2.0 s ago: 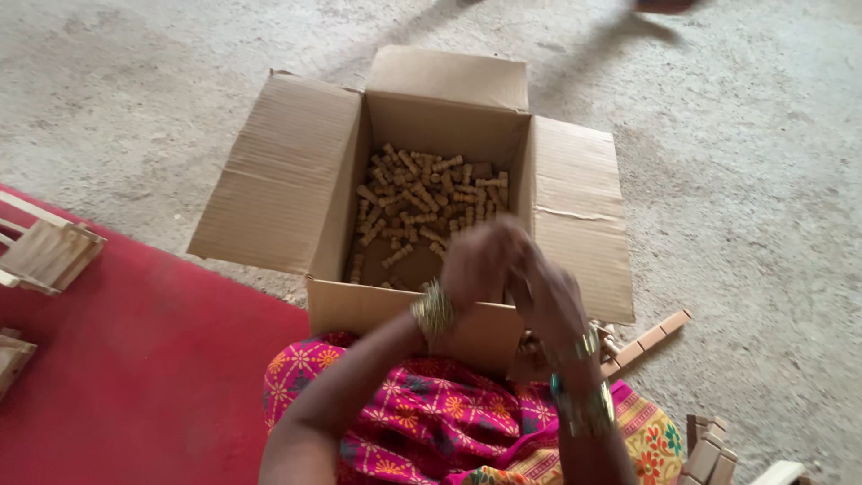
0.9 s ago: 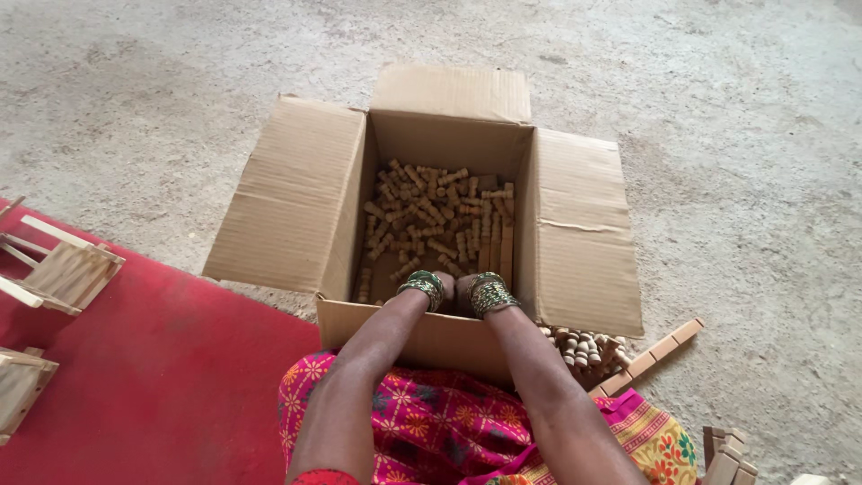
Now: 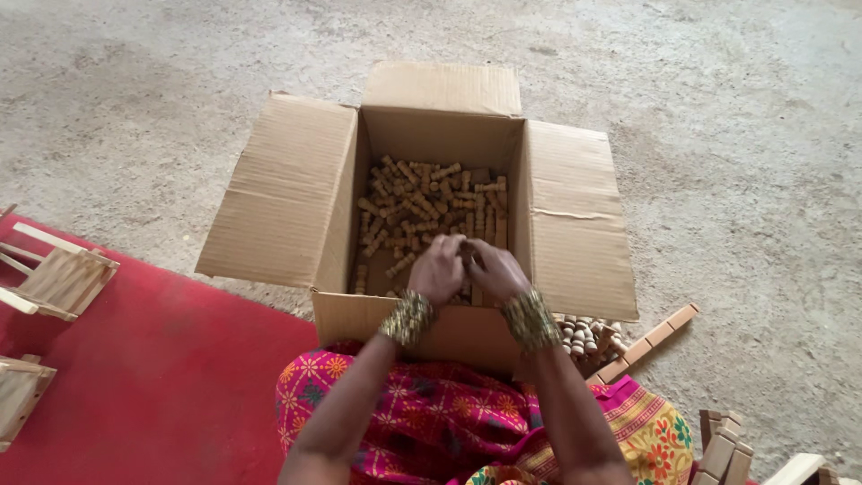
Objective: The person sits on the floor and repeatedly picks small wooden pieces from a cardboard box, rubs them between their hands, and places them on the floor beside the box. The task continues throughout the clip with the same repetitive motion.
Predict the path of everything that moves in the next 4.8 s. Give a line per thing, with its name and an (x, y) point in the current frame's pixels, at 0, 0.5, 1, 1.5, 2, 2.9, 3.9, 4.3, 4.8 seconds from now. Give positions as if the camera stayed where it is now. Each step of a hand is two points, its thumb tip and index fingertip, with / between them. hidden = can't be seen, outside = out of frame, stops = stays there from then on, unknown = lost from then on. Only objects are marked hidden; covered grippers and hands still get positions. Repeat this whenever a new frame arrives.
handful of turned wooden pieces: (466, 252) (538, 331) (540, 329) (541, 324) (542, 329) hidden hidden hidden hidden
left hand: (455, 256)/(458, 238) (578, 395)/(567, 346) (580, 365)/(578, 334) (578, 370)/(570, 343) (555, 398)/(534, 362) (468, 281)/(455, 271) (449, 293)/(441, 289) (449, 293)/(443, 292) (453, 284)/(452, 284)
right hand: (468, 260)/(466, 246) (537, 341)/(541, 326) (551, 338)/(557, 327) (556, 348)/(560, 328) (533, 366)/(533, 338) (449, 231)/(445, 219) (453, 280)/(456, 279) (452, 290)/(459, 288) (453, 283)/(456, 283)

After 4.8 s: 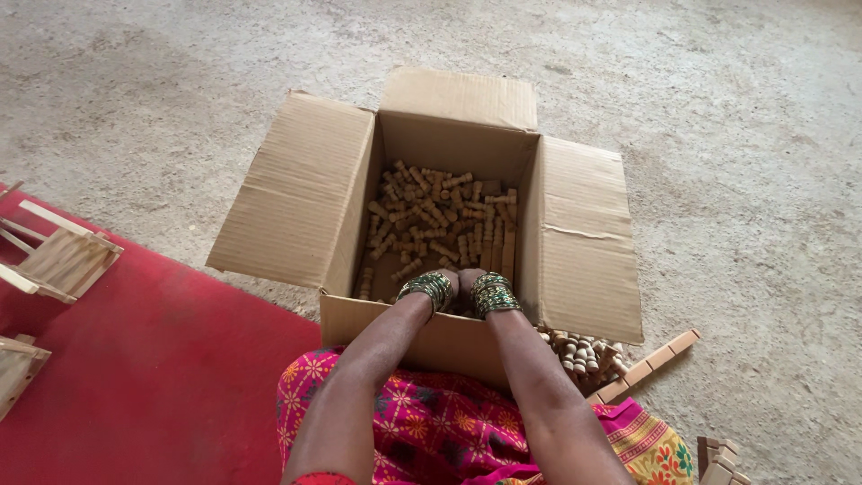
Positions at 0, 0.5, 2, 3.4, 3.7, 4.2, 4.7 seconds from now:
handful of turned wooden pieces: hidden (466, 265) (559, 359) hidden hidden hidden hidden
left hand: (454, 292)/(452, 293) (462, 256)/(463, 247) (559, 400)/(551, 369) (486, 258)/(483, 251) (461, 293)/(465, 282) (454, 306)/(454, 299) (451, 307)/(449, 303)
right hand: (454, 292)/(457, 292) (465, 263)/(468, 261) (547, 355)/(561, 340) (481, 253)/(481, 233) (449, 244)/(448, 230) (455, 299)/(466, 294) (458, 306)/(467, 301)

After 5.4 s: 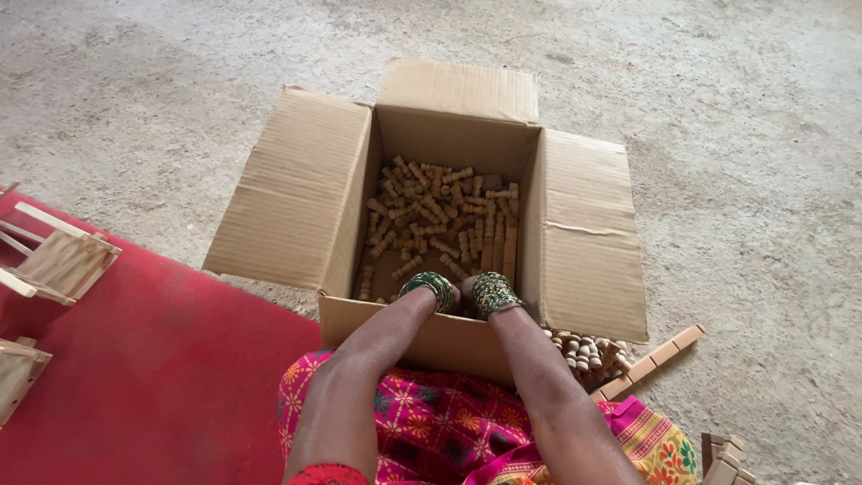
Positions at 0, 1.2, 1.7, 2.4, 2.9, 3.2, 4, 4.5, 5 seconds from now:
handful of turned wooden pieces: hidden (523, 225) (597, 286) (610, 297) (618, 294) (606, 311) hidden hidden hidden
left hand: (454, 302)/(449, 301) (460, 296)/(459, 282) (485, 303)/(482, 296) (485, 297)/(483, 299) (587, 262)/(590, 263) (596, 325)/(604, 300) (458, 256)/(453, 246) (460, 297)/(452, 297) (460, 299)/(451, 302)
right hand: (463, 302)/(469, 297) (521, 237)/(523, 221) (593, 296)/(612, 276) (603, 305)/(615, 295) (614, 306)/(628, 291) (601, 309)/(611, 296) (509, 230)/(505, 217) (460, 286)/(459, 278) (459, 294)/(454, 289)

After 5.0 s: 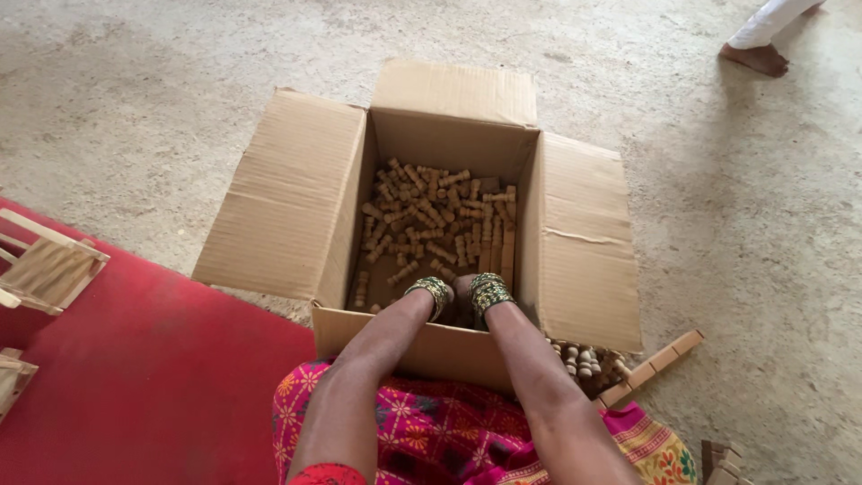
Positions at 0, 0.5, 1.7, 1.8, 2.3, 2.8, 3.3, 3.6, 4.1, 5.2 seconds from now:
handful of turned wooden pieces: hidden hidden (538, 223) (565, 245) hidden hidden hidden hidden hidden hidden
left hand: (457, 302)/(448, 305) (454, 303)/(448, 302) (533, 235)/(530, 225) (575, 250)/(555, 235) (623, 319)/(589, 275) (624, 334)/(590, 283) (616, 319)/(600, 272) (501, 245)/(491, 223) (451, 304)/(438, 285) (447, 309)/(442, 306)
right hand: (456, 297)/(451, 292) (456, 296)/(446, 291) (535, 235)/(534, 218) (563, 248)/(565, 230) (616, 305)/(598, 274) (618, 317)/(597, 285) (596, 300)/(611, 273) (528, 254)/(525, 239) (442, 273)/(446, 257) (455, 311)/(456, 302)

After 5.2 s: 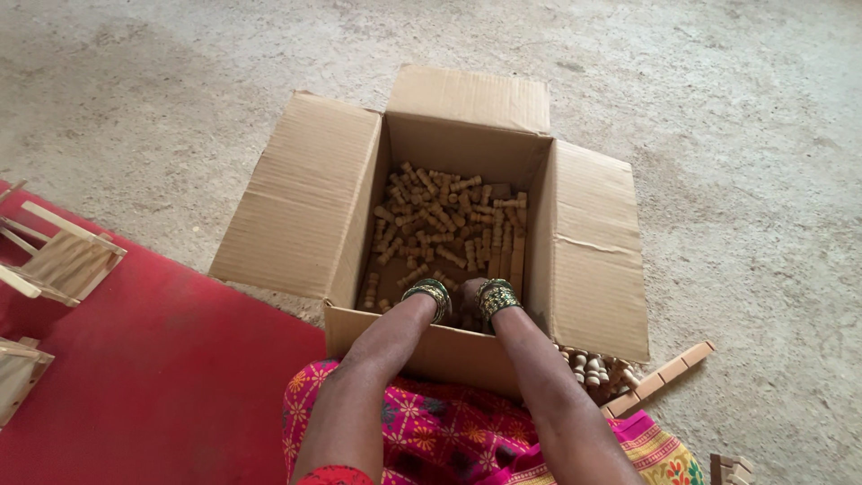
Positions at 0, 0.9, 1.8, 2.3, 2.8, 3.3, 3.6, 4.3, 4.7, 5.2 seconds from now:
handful of turned wooden pieces: hidden (462, 274) (470, 285) (473, 284) (472, 286) (471, 287) (471, 287) (469, 289) (468, 291) (455, 290)
left hand: (454, 314)/(448, 310) (453, 272)/(454, 258) (472, 273)/(465, 269) (471, 274)/(464, 272) (471, 278)/(462, 276) (470, 278)/(463, 275) (469, 278)/(463, 275) (468, 278)/(461, 274) (465, 275)/(458, 272) (454, 277)/(448, 276)
right hand: (462, 316)/(462, 307) (460, 282)/(460, 275) (476, 296)/(475, 292) (471, 294)/(476, 286) (470, 295)/(477, 289) (469, 296)/(475, 289) (470, 297)/(475, 289) (472, 293)/(475, 281) (470, 289)/(474, 280) (461, 293)/(464, 291)

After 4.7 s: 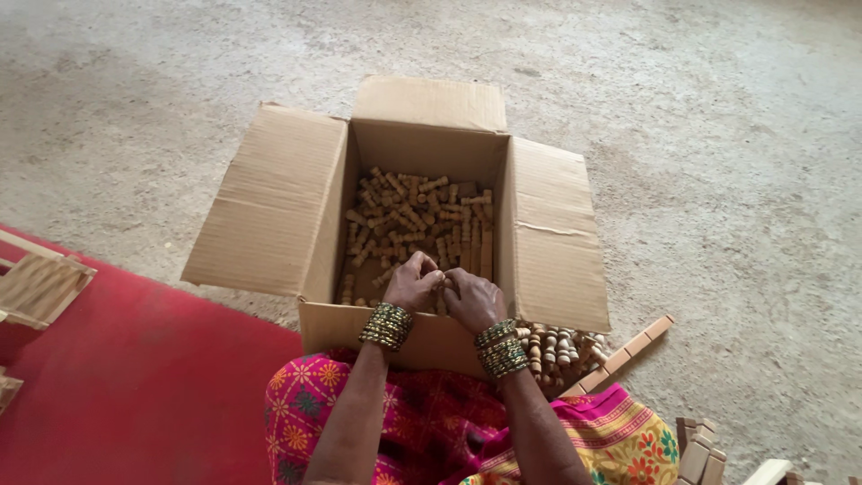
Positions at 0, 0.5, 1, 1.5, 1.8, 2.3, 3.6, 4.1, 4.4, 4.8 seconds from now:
handful of turned wooden pieces: (443, 287) (431, 286) (425, 290) (444, 275) (518, 244) (550, 260) hidden hidden hidden hidden
left hand: (439, 272)/(433, 270) (429, 275)/(424, 274) (419, 276)/(417, 276) (438, 263)/(439, 261) (536, 264)/(519, 232) (582, 304)/(571, 268) (428, 247)/(419, 239) (428, 290)/(422, 273) (439, 311)/(438, 304) (435, 317)/(435, 312)
right hand: (445, 284)/(448, 276) (436, 289)/(439, 287) (431, 302)/(430, 279) (444, 281)/(447, 263) (516, 265)/(520, 249) (586, 284)/(564, 250) (576, 270)/(593, 257) (427, 278)/(426, 270) (437, 325)/(438, 320) (445, 329)/(443, 323)

